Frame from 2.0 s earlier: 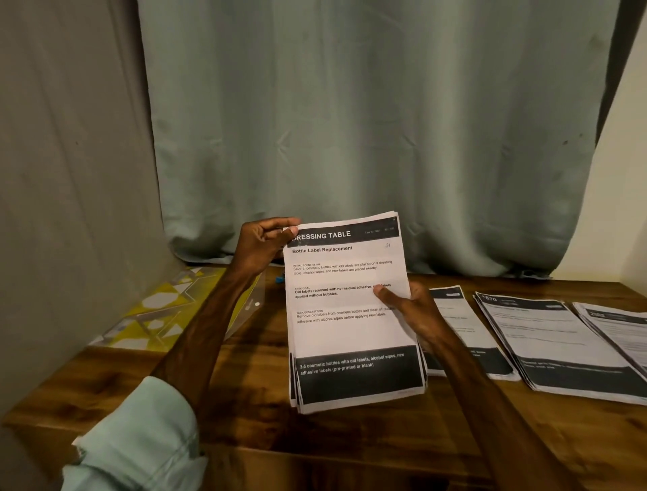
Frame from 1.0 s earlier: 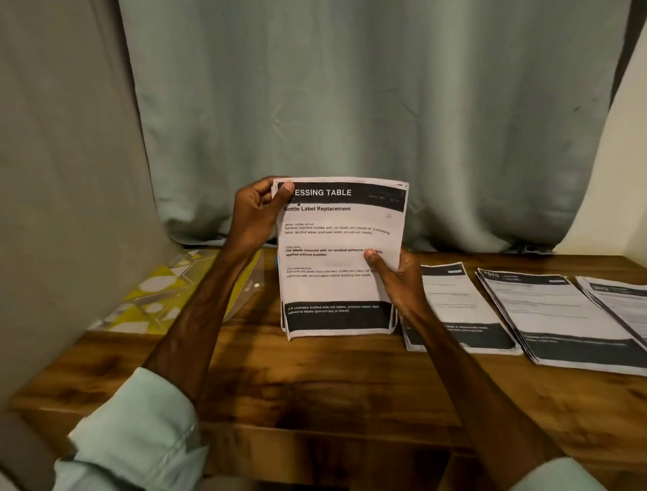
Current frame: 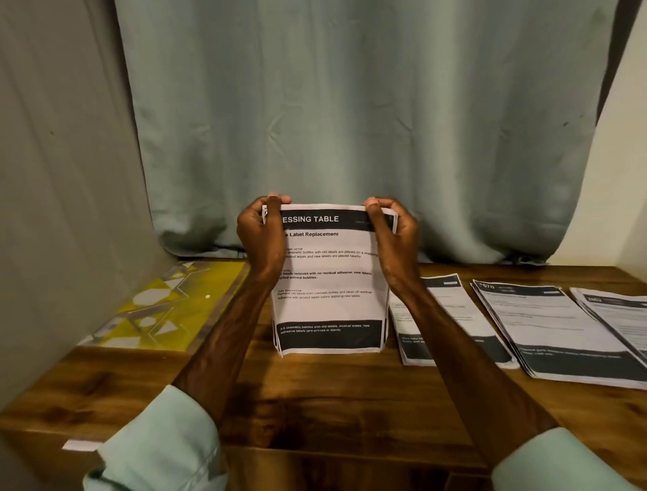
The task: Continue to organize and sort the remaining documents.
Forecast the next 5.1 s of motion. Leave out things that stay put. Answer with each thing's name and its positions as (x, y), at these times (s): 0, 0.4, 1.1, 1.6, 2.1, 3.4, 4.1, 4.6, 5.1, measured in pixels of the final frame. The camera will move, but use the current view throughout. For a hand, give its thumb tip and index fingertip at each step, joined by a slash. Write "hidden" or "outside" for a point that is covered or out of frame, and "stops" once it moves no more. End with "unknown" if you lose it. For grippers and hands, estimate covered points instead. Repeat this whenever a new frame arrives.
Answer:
"Dressing Table" paper stack: (330, 280) (329, 280) (329, 279) (330, 279) (311, 267) (326, 270) (322, 287) (323, 289) (324, 277)
left hand: (274, 198)/(286, 203) (274, 198)/(284, 202) (270, 193)/(286, 210) (306, 217)/(291, 213) (254, 230)/(245, 239) (281, 266)/(276, 261) (282, 278)/(272, 273) (280, 294)/(271, 286) (268, 279)/(258, 280)
right hand: (372, 205)/(369, 210) (386, 205)/(372, 212) (391, 190)/(374, 223) (353, 230)/(370, 211) (371, 288)/(381, 277) (374, 266)/(384, 260) (369, 283)/(381, 275) (369, 296)/(383, 288) (370, 292)/(381, 288)

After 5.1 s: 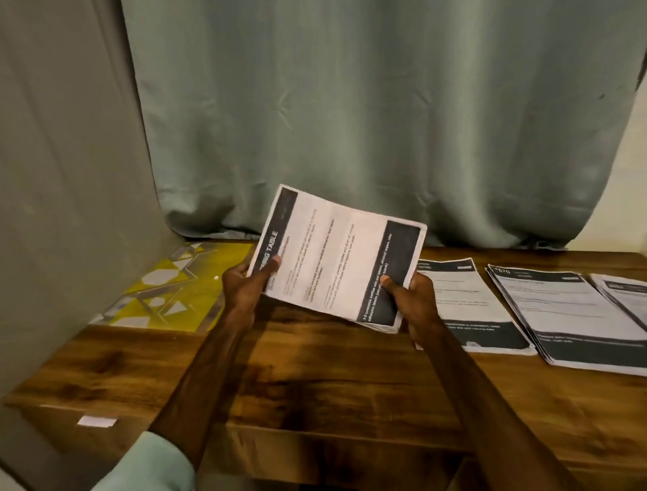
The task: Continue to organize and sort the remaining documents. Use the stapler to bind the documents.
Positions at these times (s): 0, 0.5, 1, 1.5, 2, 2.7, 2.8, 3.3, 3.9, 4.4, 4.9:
"Dressing Table" paper stack: (336, 259) (339, 293) (335, 299) (341, 306) (334, 312) (334, 316) (332, 316) (332, 316) (332, 316) (332, 316) (332, 323)
small blue and metal stapler: hidden (292, 254) (292, 254) (292, 254) (292, 254) (292, 254) (292, 254) (288, 251) (358, 248) (352, 300) (359, 299)
left hand: (278, 261)/(267, 262) (315, 305)/(312, 295) (304, 309)/(301, 300) (310, 308)/(310, 300) (302, 313)/(291, 305) (292, 264)/(289, 282) (281, 261)/(285, 280) (276, 261)/(282, 274) (274, 259)/(277, 272) (336, 248)/(338, 247) (372, 280)/(368, 269)
right hand: (383, 276)/(395, 271) (351, 317)/(366, 310) (385, 327)/(392, 323) (388, 340)/(404, 329) (395, 328)/(398, 337) (321, 265)/(327, 268) (312, 264)/(319, 263) (289, 254)/(296, 250) (356, 247)/(353, 254) (353, 304)/(346, 302) (358, 299)/(351, 296)

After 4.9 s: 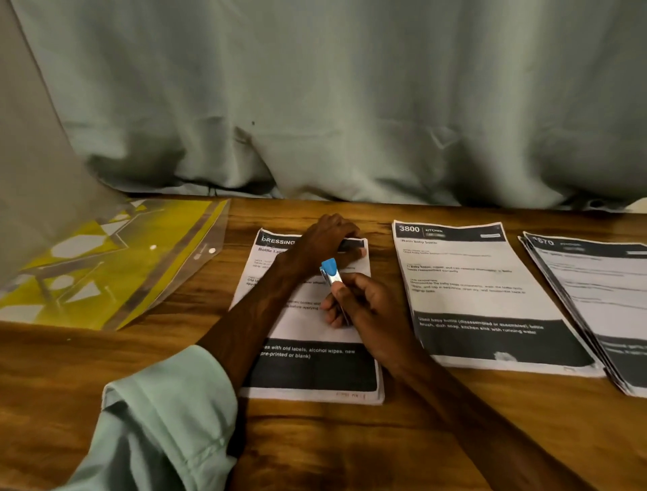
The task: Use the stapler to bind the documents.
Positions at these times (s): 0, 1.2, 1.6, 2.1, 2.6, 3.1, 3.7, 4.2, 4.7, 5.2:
"Dressing Table" paper stack: (308, 309) (306, 307) (314, 307) (326, 325) (319, 320) (321, 323) (320, 324) (324, 320) (328, 328) (330, 334)
small blue and metal stapler: (337, 286) (344, 282) (453, 310) (437, 337) stops
left hand: (363, 252)/(358, 237) (361, 262)/(353, 238) (365, 240)/(363, 232) (374, 246)/(376, 233) (381, 223)/(383, 218) (389, 223)/(379, 215) (389, 224)/(380, 216) (387, 217)/(381, 196) (386, 225)/(390, 223) (388, 235)/(387, 226)
right hand: (337, 285)/(328, 279) (345, 279)/(346, 261) (444, 302)/(452, 294) (376, 257)/(374, 253) (374, 249)/(370, 255) (376, 242)/(383, 264) (383, 245)/(378, 251) (385, 235)/(380, 253) (392, 243)/(387, 252) (401, 246)/(394, 250)

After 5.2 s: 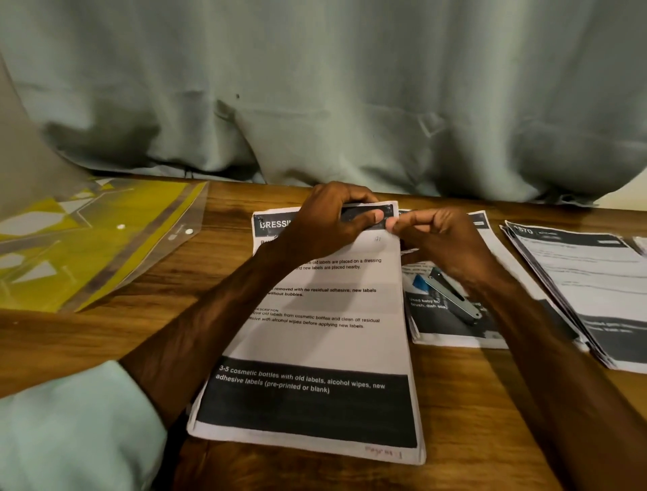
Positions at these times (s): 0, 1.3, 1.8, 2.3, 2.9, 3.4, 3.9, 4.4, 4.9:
"Dressing Table" paper stack: (318, 316) (318, 326) (315, 336) (320, 334) stops
small blue and metal stapler: (447, 294) (416, 238) (413, 240) (406, 252) (396, 251) (396, 252) (400, 254) (390, 254) (390, 256)
left hand: (381, 213)/(378, 206) (376, 218)/(377, 216) (383, 229)/(383, 225) (384, 229)/(382, 226) (385, 236)/(385, 218) (379, 232)/(381, 219) (381, 230)/(386, 221) stops
right hand: (394, 224)/(387, 229) (412, 230)/(400, 238) (406, 249)/(393, 235) (397, 254)/(393, 250) (400, 250)/(389, 246) (399, 250)/(386, 242) (398, 257)/(385, 240) stops

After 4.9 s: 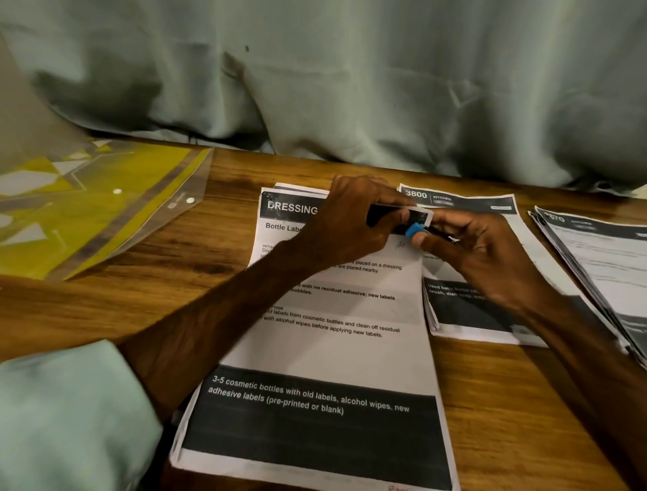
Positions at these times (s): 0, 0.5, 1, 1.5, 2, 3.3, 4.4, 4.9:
small blue and metal stapler: (430, 233) (430, 231) (431, 230) (438, 228) (434, 223) (452, 220) (454, 218) (441, 218)
left hand: (403, 209)/(406, 201) (403, 206)/(407, 198) (403, 205)/(407, 197) (418, 230)/(410, 202) (421, 221)/(412, 199) (388, 204)/(395, 193) (395, 202)/(402, 192) (390, 199)/(397, 191)
right hand: (421, 238)/(406, 218) (420, 234)/(407, 215) (418, 232)/(409, 212) (422, 232)/(411, 214) (417, 224)/(407, 216) (426, 215)/(425, 207) (422, 220)/(429, 204) (439, 211)/(422, 204)

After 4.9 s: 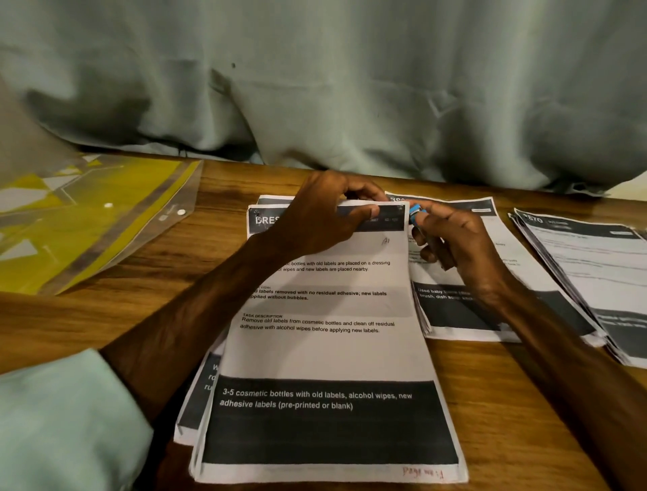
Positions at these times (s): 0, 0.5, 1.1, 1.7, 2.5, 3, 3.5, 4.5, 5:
"Dressing Table" paper stack: (328, 323) (330, 321) (332, 320) (330, 322) (329, 326) (329, 323) (330, 324) (331, 319) (318, 311)
small blue and metal stapler: (424, 223) (415, 227) (414, 227) (412, 225) (407, 226) (399, 232) (428, 222) (426, 222) (394, 191)
left hand: (374, 206)/(381, 198) (378, 206)/(384, 197) (380, 206)/(385, 196) (388, 204)/(388, 192) (400, 242)/(405, 210) (371, 213)/(374, 205) (373, 215)/(376, 206) (378, 205)/(380, 198) (327, 169)/(328, 155)
right hand: (421, 216)/(405, 210) (402, 235)/(397, 205) (402, 230)/(394, 207) (398, 227)/(390, 205) (393, 227)/(387, 209) (385, 234)/(380, 209) (398, 216)/(401, 210) (389, 215)/(398, 224) (354, 182)/(364, 198)

